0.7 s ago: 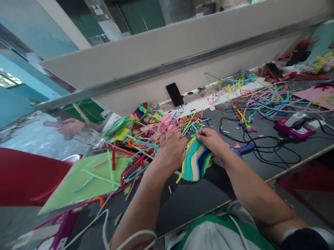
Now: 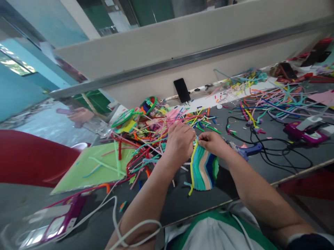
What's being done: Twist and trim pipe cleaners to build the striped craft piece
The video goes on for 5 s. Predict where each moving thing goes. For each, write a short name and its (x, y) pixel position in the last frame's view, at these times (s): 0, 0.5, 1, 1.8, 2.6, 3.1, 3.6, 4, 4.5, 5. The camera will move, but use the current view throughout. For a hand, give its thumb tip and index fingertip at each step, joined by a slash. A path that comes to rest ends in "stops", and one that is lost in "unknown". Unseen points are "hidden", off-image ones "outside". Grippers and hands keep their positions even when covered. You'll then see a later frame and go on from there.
striped pipe cleaner craft piece: (203, 169) (202, 160) (208, 158) (191, 96) (200, 98) (188, 105) (179, 111) (178, 114) stops
left hand: (193, 137)/(195, 139) (182, 129)/(184, 121) (186, 148)/(192, 142) (190, 123)/(189, 119) (191, 127)/(191, 120) (189, 126)/(189, 124) (191, 127)/(192, 125) (191, 128)/(191, 127) (190, 127)/(191, 126) (189, 127)/(190, 125)
right hand: (199, 143)/(199, 144) (202, 136)/(204, 137) (204, 133)/(205, 133) (199, 132)/(196, 120) (201, 128)/(202, 120) (196, 131)/(196, 123) (202, 127)/(192, 128) (199, 128)/(192, 133) (199, 131)/(198, 124) (197, 132)/(197, 128)

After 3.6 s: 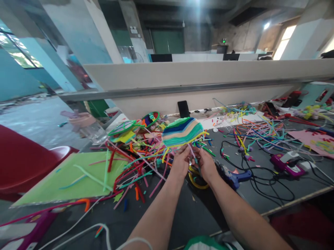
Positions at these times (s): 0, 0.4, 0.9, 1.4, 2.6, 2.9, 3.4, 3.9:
striped pipe cleaner craft piece: (182, 132) (181, 134) (179, 135) (179, 134) (193, 125) (197, 124) stops
right hand: (201, 149)/(191, 149) (198, 149)/(190, 153) (198, 152)/(197, 145) (195, 153)/(195, 149) (206, 149)/(194, 147) (208, 149)/(198, 147) stops

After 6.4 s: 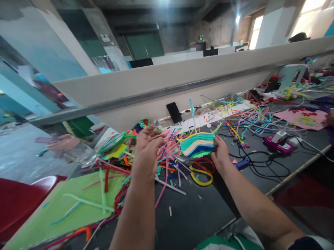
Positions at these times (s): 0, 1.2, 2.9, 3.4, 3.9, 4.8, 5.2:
striped pipe cleaner craft piece: (198, 145) (193, 169) (214, 147) (214, 135) (190, 128) (213, 136) (213, 152)
left hand: (160, 160)/(154, 152) (161, 140)/(154, 127) (187, 146)/(187, 150) (192, 144)/(192, 146) (178, 140)/(176, 145) (194, 145)/(194, 146) (192, 148)/(191, 151)
right hand: (214, 138)/(215, 135) (198, 148)/(196, 144) unknown

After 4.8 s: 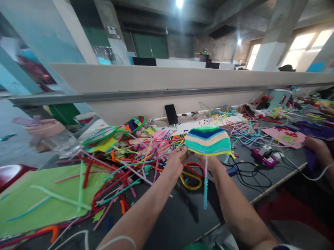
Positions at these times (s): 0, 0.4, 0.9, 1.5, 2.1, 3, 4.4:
striped pipe cleaner craft piece: (208, 141) (205, 157) (207, 187) (196, 180) (195, 185) (198, 192) (199, 194)
left hand: (188, 147)/(188, 149) (185, 150)/(184, 154) (187, 155)/(190, 157) (190, 156)/(188, 155) (190, 160)/(189, 157) (192, 159)/(191, 158) (181, 149)/(181, 148)

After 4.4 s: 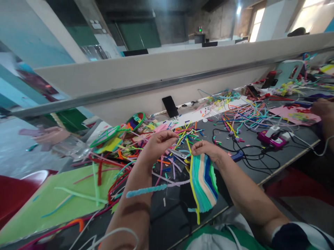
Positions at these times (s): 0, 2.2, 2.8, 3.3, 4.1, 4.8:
striped pipe cleaner craft piece: (203, 182) (214, 176) (204, 177) (212, 162) (174, 125) (178, 126)
left hand: (180, 140)/(181, 139) (190, 148)/(191, 151) (185, 147)/(188, 147) (185, 155)/(185, 157) (158, 132)/(158, 135) (164, 132)/(162, 134)

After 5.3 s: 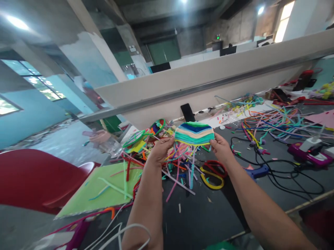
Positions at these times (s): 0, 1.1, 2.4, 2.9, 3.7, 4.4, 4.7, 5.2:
striped pipe cleaner craft piece: (194, 133) (191, 137) (186, 139) (190, 139) (191, 140) (191, 141) (192, 139) (196, 139)
left hand: (177, 139)/(178, 142) (178, 144)/(181, 141) (172, 143)/(174, 142) (175, 144)/(178, 142) (175, 144)/(177, 145) (176, 145)/(178, 148) (178, 144)/(178, 147) (182, 145)/(182, 146)
right hand: (210, 140)/(208, 132) (209, 141)/(206, 135) (207, 150)/(206, 137) (208, 147)/(204, 140) (205, 151)/(201, 143) (206, 153)/(201, 142) (208, 150)/(204, 141) (213, 138)/(209, 142)

